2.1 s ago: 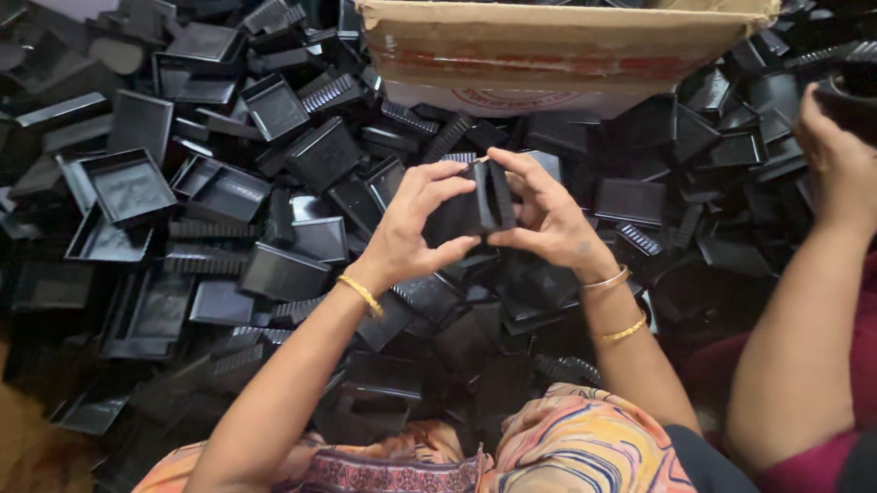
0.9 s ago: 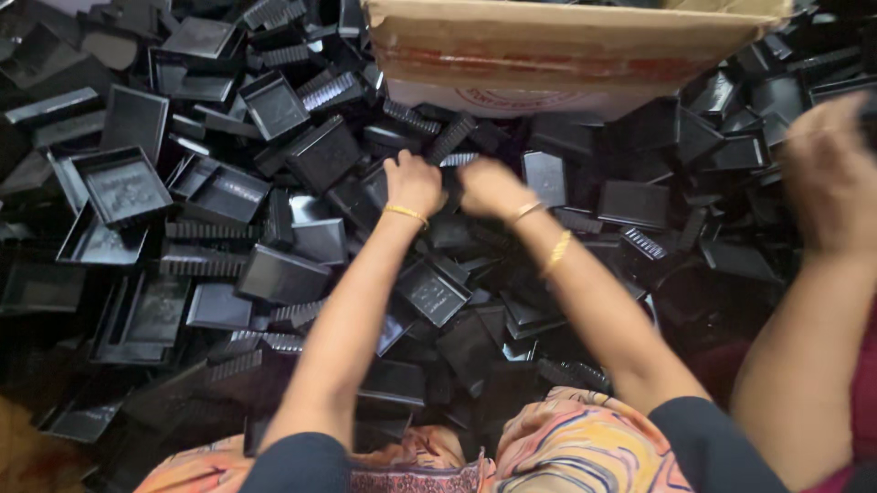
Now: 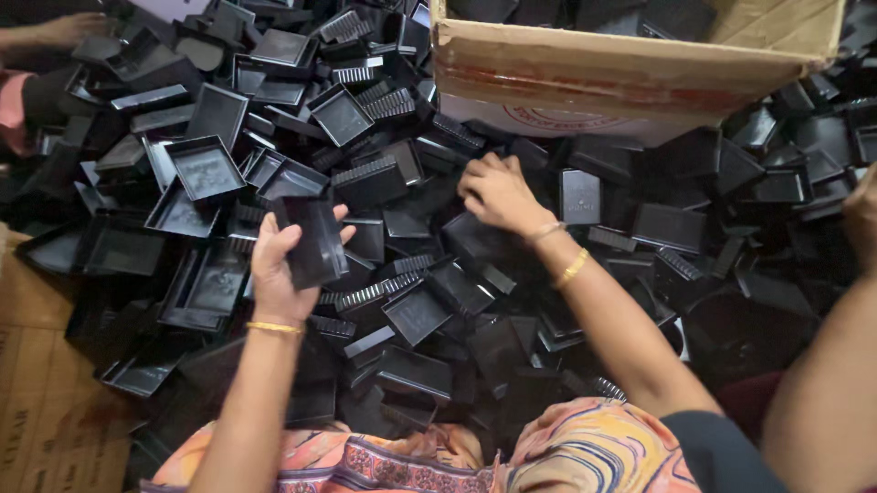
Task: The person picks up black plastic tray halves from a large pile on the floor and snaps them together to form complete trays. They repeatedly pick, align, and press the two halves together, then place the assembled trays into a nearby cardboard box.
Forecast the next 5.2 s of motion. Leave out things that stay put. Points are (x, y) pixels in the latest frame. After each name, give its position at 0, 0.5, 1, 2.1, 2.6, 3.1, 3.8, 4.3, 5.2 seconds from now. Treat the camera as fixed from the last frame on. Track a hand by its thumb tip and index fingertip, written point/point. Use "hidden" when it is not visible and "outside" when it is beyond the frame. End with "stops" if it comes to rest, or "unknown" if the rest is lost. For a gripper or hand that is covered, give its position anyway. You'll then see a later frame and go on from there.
black ribbed plastic tray half: (311, 241) (334, 234) (344, 230) (448, 180) hidden hidden hidden hidden hidden
black plastic tray half: hidden hidden hidden hidden hidden hidden (467, 238) (466, 234) (447, 199)
black plastic tray half: hidden hidden hidden hidden hidden (542, 192) (486, 237) (485, 237) (491, 207)
left hand: (295, 230)/(298, 205) (327, 218)/(312, 203) (359, 235)/(326, 205) (412, 246)/(392, 193) (406, 194)/(411, 171) (474, 172)/(457, 128) (480, 295)/(493, 230) (466, 277)/(481, 218) (428, 231)/(438, 186)
right hand: (472, 212)/(459, 196) (488, 233)/(444, 182) (448, 222)/(463, 134) (504, 181)/(496, 154) (489, 200)/(474, 182) (542, 218)/(553, 183) (503, 219)/(484, 173) (502, 250)/(486, 169) (473, 248)/(503, 147)

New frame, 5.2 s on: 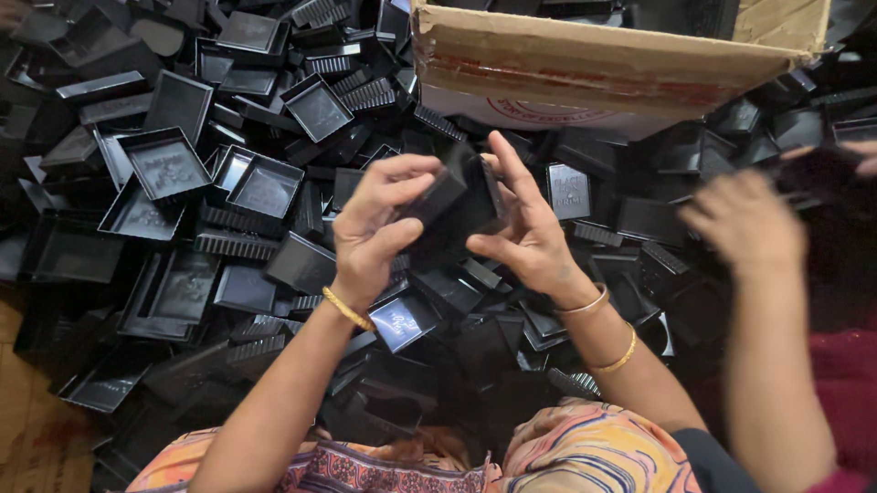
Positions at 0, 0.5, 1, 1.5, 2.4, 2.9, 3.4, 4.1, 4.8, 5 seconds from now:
black plastic tray half: (436, 194) (439, 208) (470, 186) hidden hidden hidden hidden hidden hidden hidden
black plastic tray half: (348, 188) (348, 188) (348, 188) (348, 188) (372, 222) (404, 201) hidden hidden hidden hidden
black plastic tray half: hidden hidden hidden hidden hidden hidden hidden (358, 230) (347, 172) (397, 204)
black ribbed plastic tray half: hidden hidden hidden hidden hidden hidden hidden (421, 149) (398, 213) (419, 224)
left hand: (416, 229)/(427, 181) (442, 262)/(447, 223) (426, 221)/(427, 189) (365, 180)/(371, 157) (413, 251)/(378, 201) (406, 245)/(397, 198) (353, 245)/(372, 198) (343, 214)/(338, 196) (334, 220)/(333, 169) (386, 258)/(391, 204)
right hand: (462, 246)/(492, 140) (465, 262)/(501, 142) (506, 200)/(511, 130) (548, 48)/(586, 4) (407, 275)/(410, 164) (447, 219)/(461, 142) (564, 22)/outside (405, 166)/(428, 146) (417, 247)/(412, 148) (431, 248)/(425, 143)

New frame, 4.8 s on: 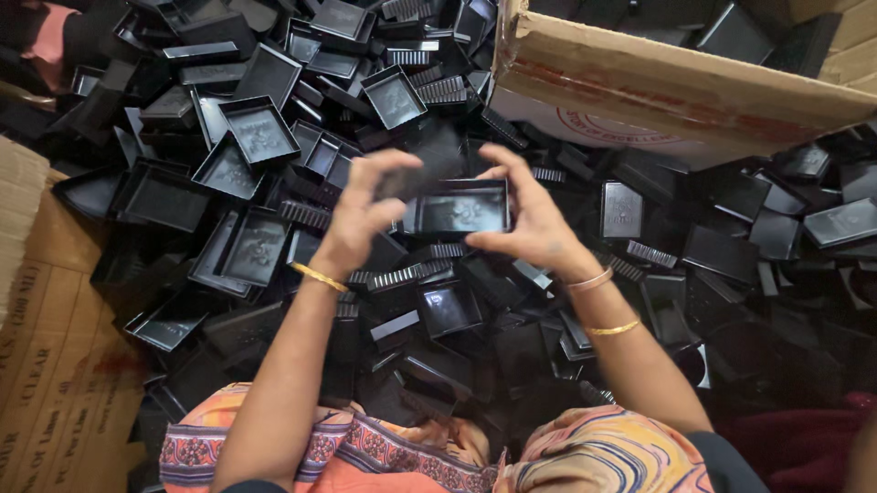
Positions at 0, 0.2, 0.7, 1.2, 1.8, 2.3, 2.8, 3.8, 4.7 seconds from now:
black plastic tray half: (422, 164) (464, 201) (467, 189) hidden hidden hidden hidden hidden hidden
black ribbed plastic tray half: (459, 210) (477, 223) (469, 202) hidden hidden hidden hidden hidden hidden
black plastic tray half: hidden hidden hidden hidden hidden (482, 193) (517, 191) (509, 206) hidden
black plastic tray half: hidden hidden hidden hidden hidden (410, 210) (404, 183) (488, 205) hidden
left hand: (403, 208)/(408, 159) (444, 251)/(459, 200) (448, 219)/(438, 180) (377, 236)/(357, 207) (399, 236)/(364, 202) (333, 154)/(326, 140) (458, 214)/(436, 200) (495, 240)/(483, 189) (446, 204)/(429, 165)
right hand: (472, 245)/(481, 150) (484, 248)/(497, 147) (484, 223)/(487, 164) (502, 133)/(520, 96) (464, 239)/(470, 219) (526, 192)/(516, 174) (550, 183)/(559, 162) (519, 225)/(519, 167) (662, 53)/(717, 20)

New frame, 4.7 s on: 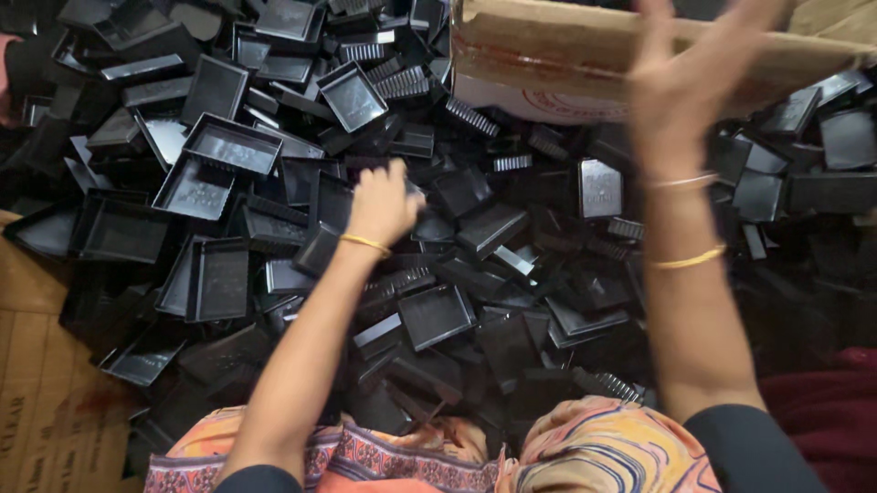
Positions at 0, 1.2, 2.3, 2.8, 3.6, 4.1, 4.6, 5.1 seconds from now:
black plastic tray half: hidden hidden hidden (332, 172) (447, 191) hidden hidden hidden
black ribbed plastic tray half: hidden hidden hidden (435, 216) (462, 200) hidden hidden hidden
left hand: (424, 198)/(402, 161) (415, 241)/(417, 193) (415, 202)/(377, 153) (319, 179)/(295, 173) (453, 254)/(434, 188) (398, 178)/(381, 170) (390, 218)/(381, 193) (461, 262)/(416, 161)
right hand: (621, 18)/outside (456, 237)/(459, 140) (445, 198)/(462, 186) (432, 231)/(429, 198) (491, 171)/(485, 141) (606, 29)/outside (509, 268)/(516, 235) (456, 280)/(455, 196)

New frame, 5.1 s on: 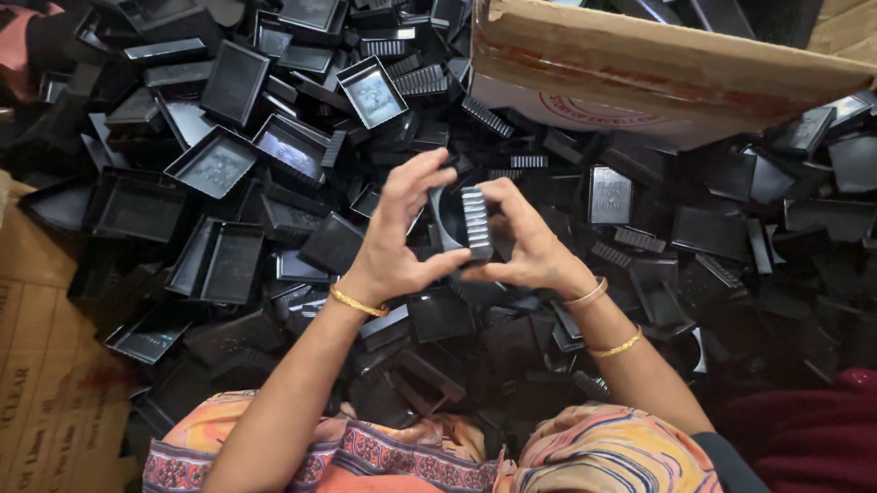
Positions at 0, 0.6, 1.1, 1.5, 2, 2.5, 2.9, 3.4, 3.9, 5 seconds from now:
black notched plastic tray half: (441, 226) (453, 243) (457, 239) (499, 205) hidden hidden hidden hidden hidden hidden
black ribbed plastic tray half: (476, 223) (481, 240) (485, 231) (495, 192) hidden hidden hidden hidden hidden hidden
black plastic tray half: hidden hidden hidden hidden hidden hidden (453, 239) (460, 208) (464, 213) (497, 212)
black plastic tray half: hidden hidden hidden hidden hidden hidden (488, 236) (503, 204) (487, 216) (508, 226)
left hand: (471, 259)/(434, 155) (486, 296)/(455, 201) (479, 297)/(435, 176) (451, 228)/(446, 188) (430, 203)/(440, 180) (426, 195)/(427, 185) (460, 221)/(471, 190) (469, 250)/(470, 206) (466, 240)/(462, 196) (490, 271)/(491, 206)
right hand: (464, 276)/(468, 193) (455, 281)/(462, 205) (455, 275)/(475, 195) (535, 188)/(541, 156) (472, 237)/(498, 214) (505, 245)/(493, 214) (475, 276)/(478, 188) (479, 257)/(502, 154) (474, 241)/(487, 165) (515, 226)/(531, 163)

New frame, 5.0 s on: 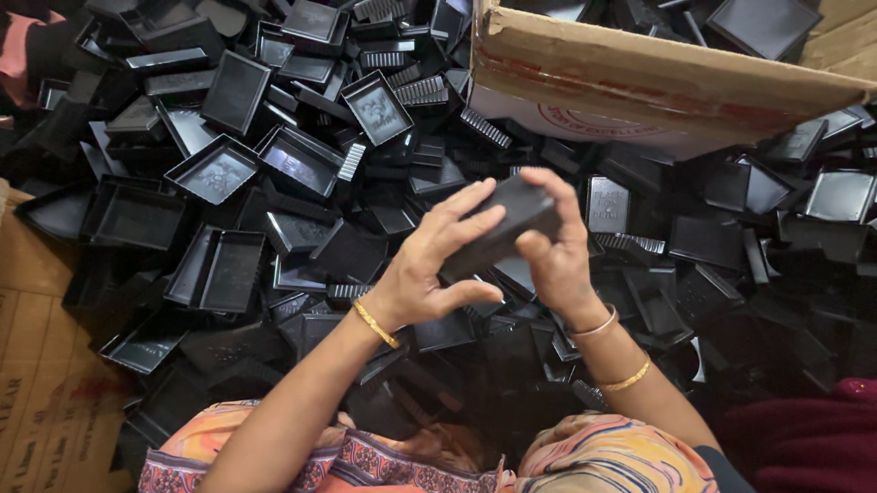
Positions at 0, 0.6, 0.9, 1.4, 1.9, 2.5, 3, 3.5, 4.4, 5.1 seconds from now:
black ribbed plastic tray half: hidden hidden hidden hidden (436, 232) (449, 225) (491, 210) hidden hidden hidden
black notched plastic tray half: hidden hidden hidden hidden (463, 233) (470, 228) (479, 202) hidden hidden hidden
black plastic tray half: hidden hidden hidden hidden hidden hidden hidden (519, 264) (498, 257) (509, 267)
left hand: (489, 280)/(491, 215) (366, 158)/(356, 131) (452, 200)/(447, 193) (403, 237)/(404, 225) (444, 269)/(417, 212) (462, 258)/(444, 203) (463, 252)/(455, 206) (408, 226)/(410, 214) (430, 306)/(416, 260) (483, 309)/(483, 258)
right hand: (514, 236)/(530, 173) (668, 60)/(723, 38) (464, 229)/(483, 199) (491, 237)/(494, 199) (462, 275)/(490, 170) (483, 251)/(506, 164) (521, 198)/(517, 163) (679, 64)/(768, 49) (492, 286)/(495, 249) (499, 308)/(504, 213)

